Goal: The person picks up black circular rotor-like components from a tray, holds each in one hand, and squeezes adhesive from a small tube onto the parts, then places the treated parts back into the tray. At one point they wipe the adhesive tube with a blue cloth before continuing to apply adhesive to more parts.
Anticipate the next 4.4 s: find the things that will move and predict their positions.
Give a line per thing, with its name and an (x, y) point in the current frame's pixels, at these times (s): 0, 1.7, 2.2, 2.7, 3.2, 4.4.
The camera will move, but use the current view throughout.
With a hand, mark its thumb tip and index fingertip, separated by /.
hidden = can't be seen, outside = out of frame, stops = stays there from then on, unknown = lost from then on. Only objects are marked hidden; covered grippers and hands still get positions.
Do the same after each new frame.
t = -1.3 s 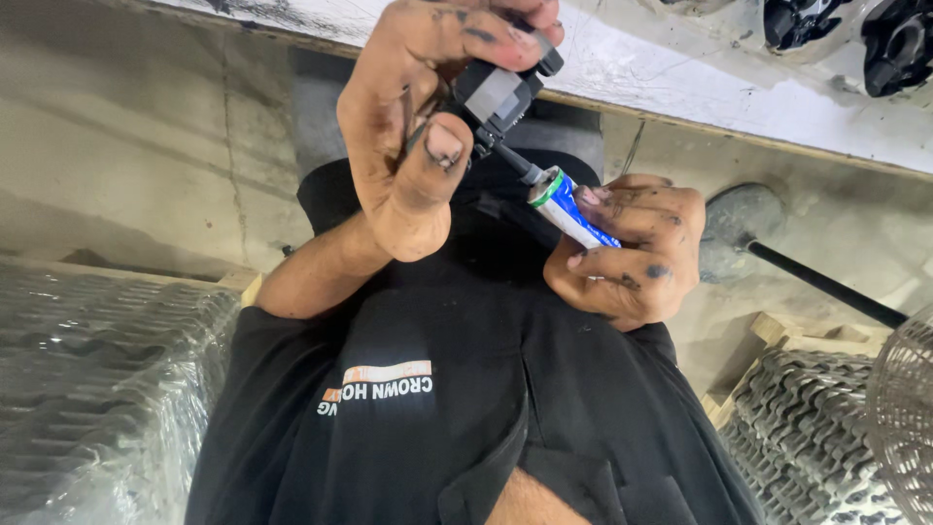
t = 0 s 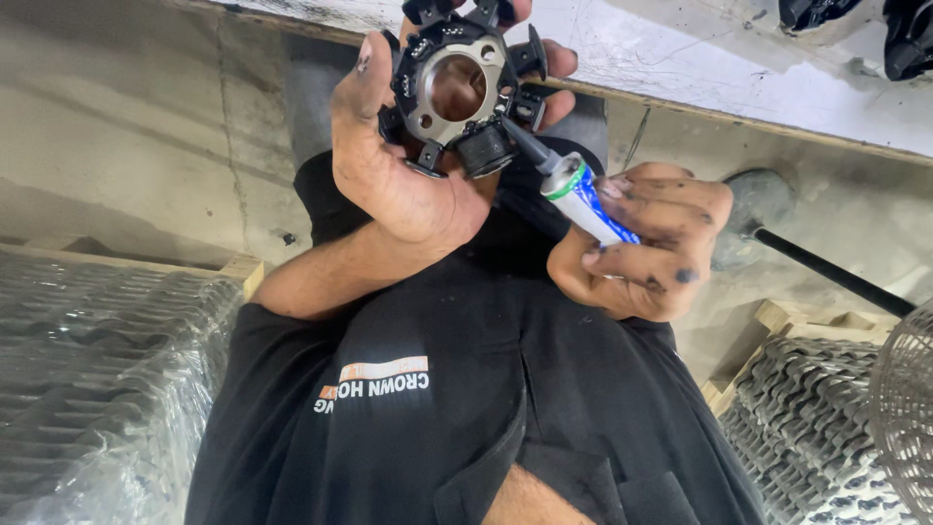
white and blue adhesive tube: (580, 200) (582, 168) (607, 170) (684, 158) (628, 162) (635, 204)
black circular rotor: hidden hidden hidden outside outside (599, 100)
right hand: (588, 196)/(605, 248) (596, 176)/(619, 214) (613, 170)/(647, 212) (660, 166)/(709, 202) (613, 162)/(668, 202) (630, 208)/(658, 240)

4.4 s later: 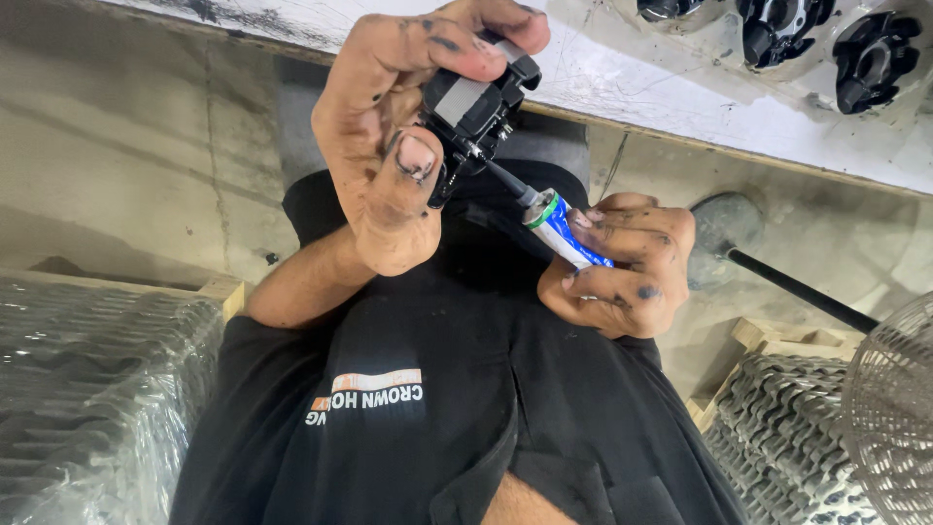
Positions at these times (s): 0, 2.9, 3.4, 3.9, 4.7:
white and blue adhesive tube: (558, 229) (491, 183) (439, 165) (293, 20) (259, 60)
right hand: (555, 234)/(582, 269) (469, 173)/(531, 221) (420, 158)/(482, 205) (299, 36)/(353, 59) (238, 80)/(227, 30)

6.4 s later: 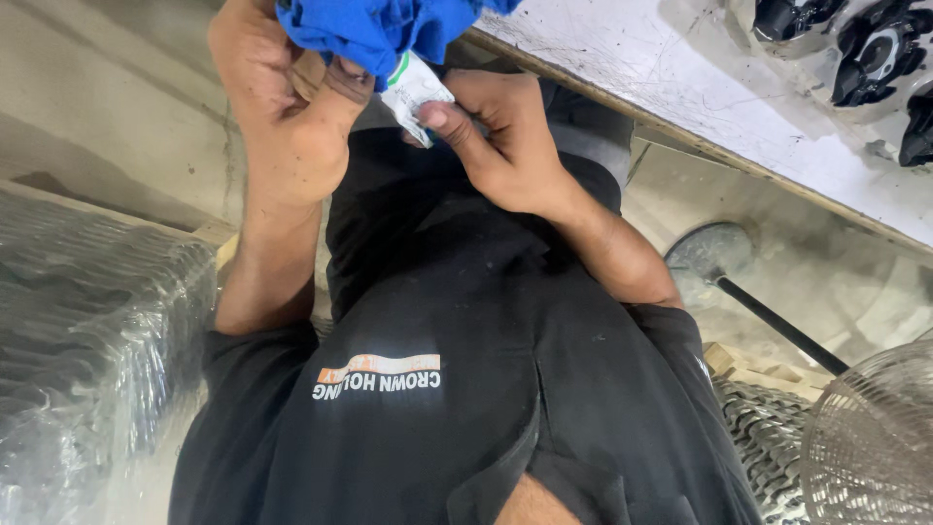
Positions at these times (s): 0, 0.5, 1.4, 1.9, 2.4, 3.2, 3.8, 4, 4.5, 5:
white and blue adhesive tube: (414, 95) (435, 106) (442, 112) (437, 112) (433, 139) (444, 153) (452, 133) (443, 115) (444, 114) (460, 107)
blue cloth: (382, 29) (421, 45) (428, 51) (420, 55) (425, 64) (442, 75) (449, 58) (469, 47) (387, 53) (382, 90)
left hand: (372, 45)/(350, 39) (409, 69)/(386, 50) (417, 75)/(397, 41) (415, 72)/(393, 43) (400, 92)/(386, 66) (415, 107)/(404, 76) (403, 74)/(384, 50) (383, 56)/(359, 27) (389, 80)/(360, 58) (401, 106)/(371, 51)
right hand: (422, 118)/(419, 125) (419, 141)/(416, 131) (421, 154)/(421, 146) (415, 141)/(404, 141) (451, 178)/(409, 175) (451, 195)/(420, 178) (449, 180)/(470, 141) (488, 171)/(483, 171) (461, 153)/(453, 142) (492, 130)/(473, 71)

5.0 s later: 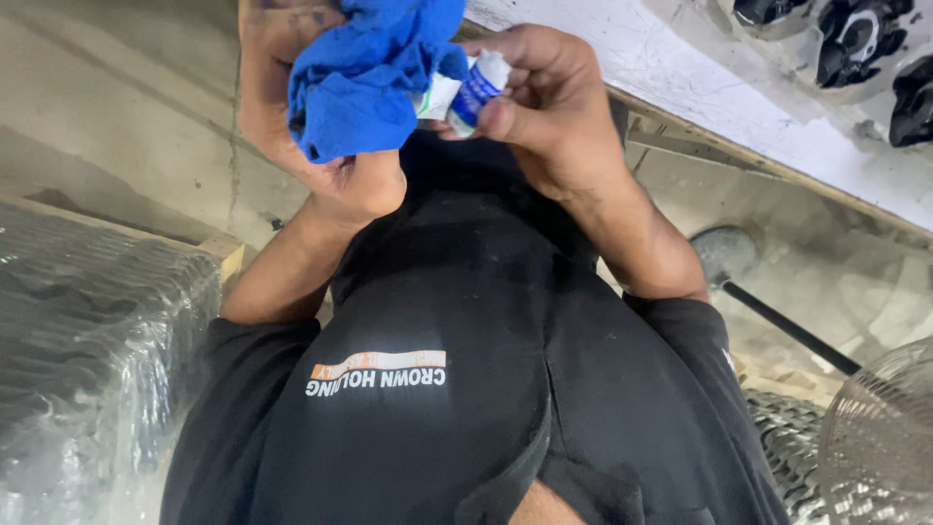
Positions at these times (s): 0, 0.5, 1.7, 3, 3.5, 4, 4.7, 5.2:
white and blue adhesive tube: (452, 95) (434, 83) (532, 68) (712, 127) (687, 124) (680, 176) (683, 166) (686, 169)
blue cloth: (370, 79) outside outside hidden hidden hidden hidden hidden
black circular rotor: hidden hidden hidden hidden outside outside (690, 29) (672, 24)
left hand: (390, 95)/(358, 38) (373, 62)/(346, 23) outside unknown
right hand: (485, 117)/(464, 59) (457, 99)/(455, 73) (524, 92)/(534, 45) (704, 156)/(724, 111) (674, 152)/(712, 101) (651, 198)/(712, 177) (657, 172)/(714, 180) (667, 170)/(717, 188)

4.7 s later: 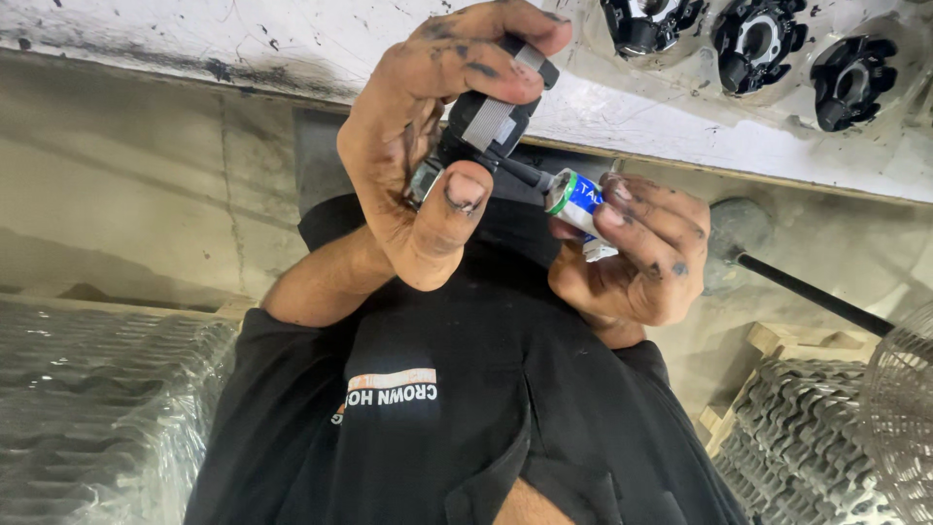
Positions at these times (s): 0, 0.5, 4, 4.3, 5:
white and blue adhesive tube: (580, 204) (584, 206) (585, 125) (577, 137) (529, 192)
left hand: (476, 183)/(505, 69) (430, 175)/(469, 69) unknown
right hand: (561, 211)/(608, 216) (570, 208)/(615, 222) (575, 151)/(600, 108) (562, 168)/(598, 134) (517, 194)/(553, 193)

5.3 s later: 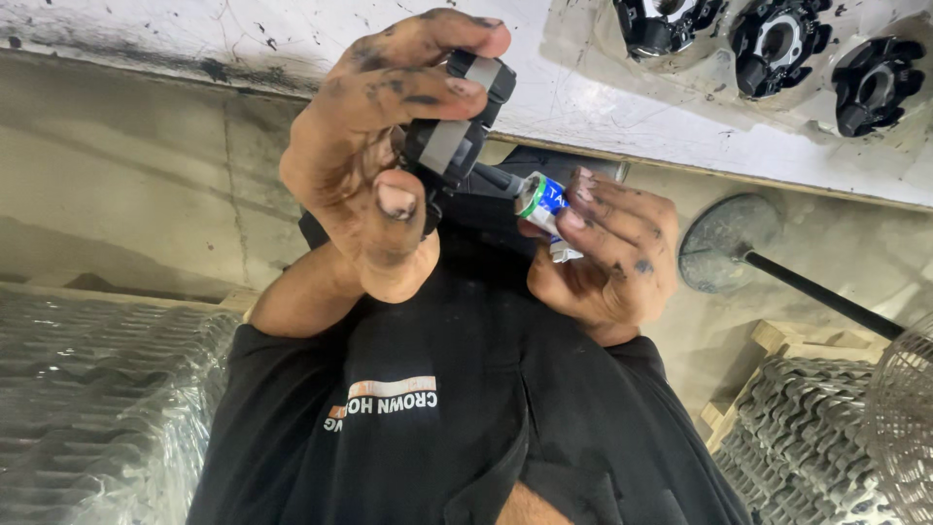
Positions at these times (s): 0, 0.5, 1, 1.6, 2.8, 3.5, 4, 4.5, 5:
white and blue adhesive tube: (547, 206) (564, 209) (576, 193) (578, 186) (571, 110) (583, 99) (549, 147) (560, 221) (561, 222)
black circular rotor: (449, 134) (454, 131) (440, 114) (451, 112) hidden hidden hidden hidden hidden
black circular rotor: hidden hidden hidden hidden hidden hidden outside (440, 125) (471, 133)
left hand: (395, 195)/(454, 87) (395, 184)/(444, 87) (334, 110)/(433, 62) (360, 90)/(446, 70) unknown
right hand: (540, 220)/(574, 216) (555, 208)/(588, 221) (543, 200)/(604, 202) (545, 183)/(607, 201) (560, 132)/(600, 101) (566, 126)/(616, 94) (535, 174)/(589, 157) (542, 224)/(585, 252) (542, 229)/(578, 253)

